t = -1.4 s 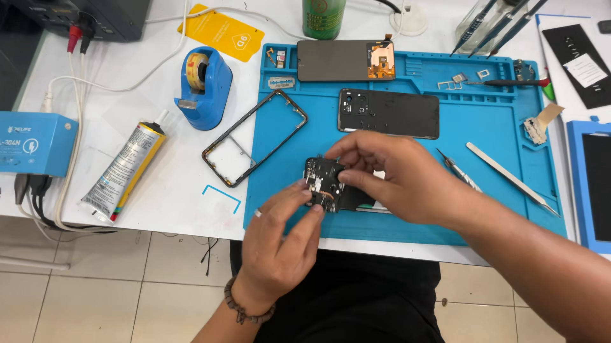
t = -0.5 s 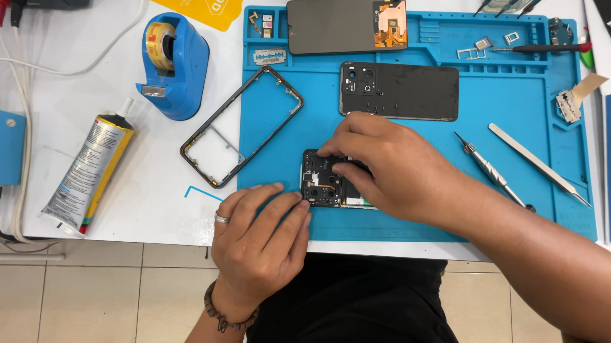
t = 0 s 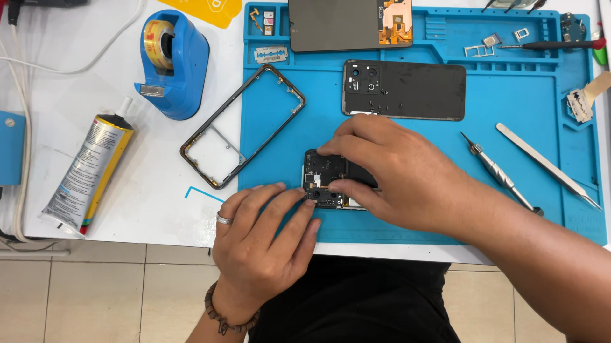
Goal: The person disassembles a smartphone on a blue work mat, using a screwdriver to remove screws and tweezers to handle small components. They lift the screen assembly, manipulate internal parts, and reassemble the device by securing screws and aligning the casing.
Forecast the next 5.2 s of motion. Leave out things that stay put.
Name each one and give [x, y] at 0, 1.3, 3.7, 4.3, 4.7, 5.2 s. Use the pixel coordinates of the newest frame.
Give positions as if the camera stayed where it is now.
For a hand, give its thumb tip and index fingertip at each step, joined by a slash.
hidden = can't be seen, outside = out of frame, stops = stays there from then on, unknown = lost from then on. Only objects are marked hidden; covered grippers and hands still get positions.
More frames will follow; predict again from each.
silver precision screwdriver: [500, 173] [500, 173] hidden [422, 233] [422, 229] [394, 195]
left hand: [317, 219]/[313, 205] [345, 217]/[324, 190] [296, 199]/[276, 172] [296, 239]/[280, 221] [300, 238]/[286, 221] [326, 212]/[321, 192]
right hand: [334, 188]/[323, 151] [372, 200]/[347, 178] unknown

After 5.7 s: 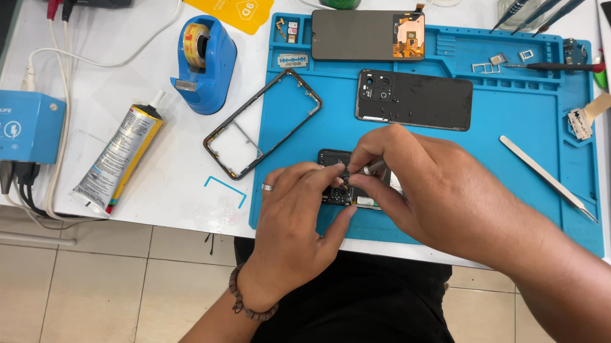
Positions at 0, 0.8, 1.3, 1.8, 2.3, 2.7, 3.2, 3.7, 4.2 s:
silver precision screwdriver: [374, 168] hidden hidden hidden hidden hidden [434, 165] [591, 190] [550, 185]
left hand: [353, 205]/[341, 169] [340, 196]/[337, 172] [336, 198]/[336, 172] [341, 197]/[336, 167] [334, 198]/[335, 165] [339, 198]/[333, 166] [340, 198]/[333, 161] [347, 198]/[338, 158] [354, 204]/[342, 158]
right hand: [354, 188]/[360, 162] [335, 187]/[354, 175] [328, 189]/[363, 177] [343, 177]/[343, 170] [336, 190]/[337, 161] [340, 179]/[339, 162] [407, 177]/[423, 157] [580, 191]/[600, 195] [545, 194]/[553, 195]

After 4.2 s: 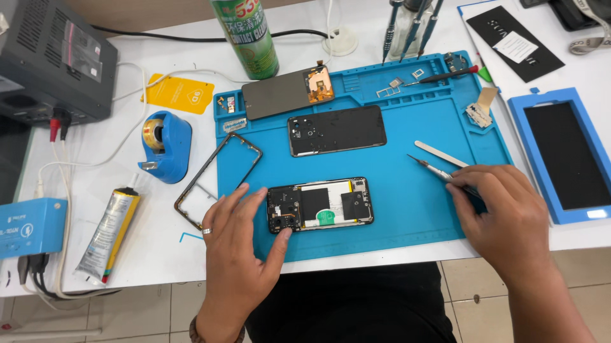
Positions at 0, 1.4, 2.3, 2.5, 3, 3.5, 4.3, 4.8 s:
opened smartphone body: [320, 205] [321, 208] [328, 238] [332, 267] [341, 281] [333, 281] [317, 266] [358, 225]
left hand: [286, 231]/[266, 197] [284, 241]/[277, 202] [270, 249]/[268, 221] [280, 277]/[273, 241] [294, 289]/[288, 264] [282, 281]/[284, 261] [272, 257]/[279, 217] [341, 290]/[321, 263]
right hand: [451, 185]/[455, 185] [338, 236]/[331, 195] [363, 254]/[358, 246] [364, 280]/[353, 272] [355, 307]/[339, 286] [345, 310]/[332, 292] [348, 291]/[334, 275] [370, 262]/[345, 246]

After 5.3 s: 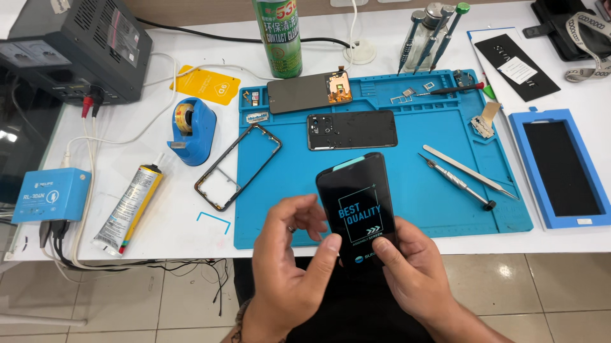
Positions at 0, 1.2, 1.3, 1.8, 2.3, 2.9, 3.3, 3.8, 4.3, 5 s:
opened smartphone body: [358, 213] [349, 215] [354, 212] [361, 207] [346, 219] [327, 252] [330, 232] [342, 191] [345, 199] [346, 202]
black motherboard cover plate: hidden hidden hidden hidden hidden hidden hidden [310, 191] [315, 203] [315, 203]
hollow black phone frame: [239, 167] [239, 167] [239, 167] [239, 167] [239, 167] [239, 167] [239, 167] [239, 167] [233, 163] [289, 176]
left hand: [334, 237]/[317, 199] [337, 258]/[324, 211] [314, 243]/[313, 220] [346, 256]/[334, 229] [333, 240]/[332, 234] [303, 233]/[297, 220] [289, 225]/[286, 197] [238, 198]/[206, 163] [230, 201]/[197, 170] [273, 218]/[248, 178]
right hand: [378, 241]/[364, 222] [377, 243]/[365, 231] [381, 238]/[367, 230] [381, 234]/[356, 216] [378, 245]/[366, 236] [365, 265]/[361, 261] [370, 243]/[362, 229] [371, 191]/[359, 185] [371, 218]/[360, 196] [374, 225]/[377, 204]

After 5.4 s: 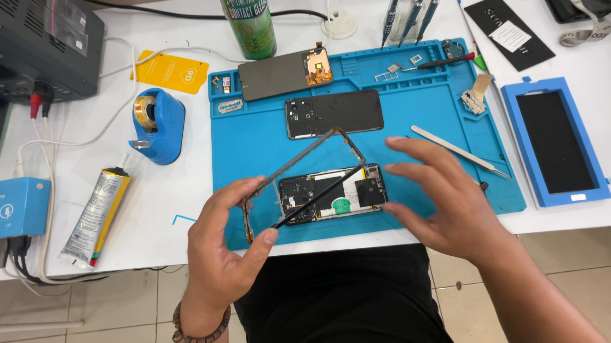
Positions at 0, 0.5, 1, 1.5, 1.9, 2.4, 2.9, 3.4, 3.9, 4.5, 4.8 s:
opened smartphone body: [332, 194] [332, 194] [332, 194] [332, 194] [332, 194] [332, 194] [332, 194] [332, 193] [328, 184] [322, 173] [336, 164]
hollow black phone frame: [304, 184] [341, 188] [336, 192] [334, 193] [333, 191] [334, 192] [333, 192] [333, 193] [328, 185] [322, 174] [336, 165]
left hand: [271, 226]/[256, 181] [305, 219]/[281, 163] [304, 226]/[279, 167] [302, 226]/[282, 170] [302, 222]/[282, 170] [301, 220]/[286, 178] [301, 220]/[285, 177] [299, 223]/[285, 181] [294, 213]/[294, 188] [285, 192]/[289, 168] [330, 185]/[327, 161]
right hand: [383, 206]/[384, 173] [394, 183]/[390, 145] [382, 204]/[378, 147] [379, 216]/[375, 158] [376, 215]/[374, 155] [379, 213]/[374, 156] [379, 214]/[374, 159] [379, 214]/[369, 155] [379, 199]/[364, 173] [372, 171]/[358, 160] [369, 169]/[357, 154]

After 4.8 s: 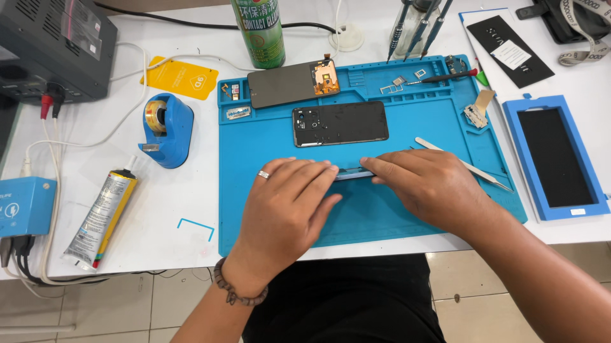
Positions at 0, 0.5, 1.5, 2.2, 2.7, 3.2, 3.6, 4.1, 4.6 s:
opened smartphone body: [344, 172] [359, 169] [331, 186] [320, 206] [312, 208] [313, 201] [330, 198] [322, 200] [327, 201]
hollow black phone frame: [344, 173] [359, 169] [331, 184] [320, 206] [312, 208] [313, 201] [330, 198] [322, 200] [328, 201]
left hand: [339, 192]/[337, 169] [351, 176]/[356, 165] [320, 188]/[324, 178] [307, 214]/[308, 205] [279, 218]/[281, 207] [303, 206]/[306, 201] [331, 196]/[331, 192] [363, 197]/[361, 189] [373, 202]/[370, 187]
right hand: [376, 178]/[365, 163] [387, 172]/[374, 162] [344, 188]/[336, 174] [337, 203]/[318, 196] [319, 210]/[319, 198] [316, 210]/[317, 192] [343, 199]/[342, 191] [369, 198]/[370, 188] [379, 200]/[380, 189]

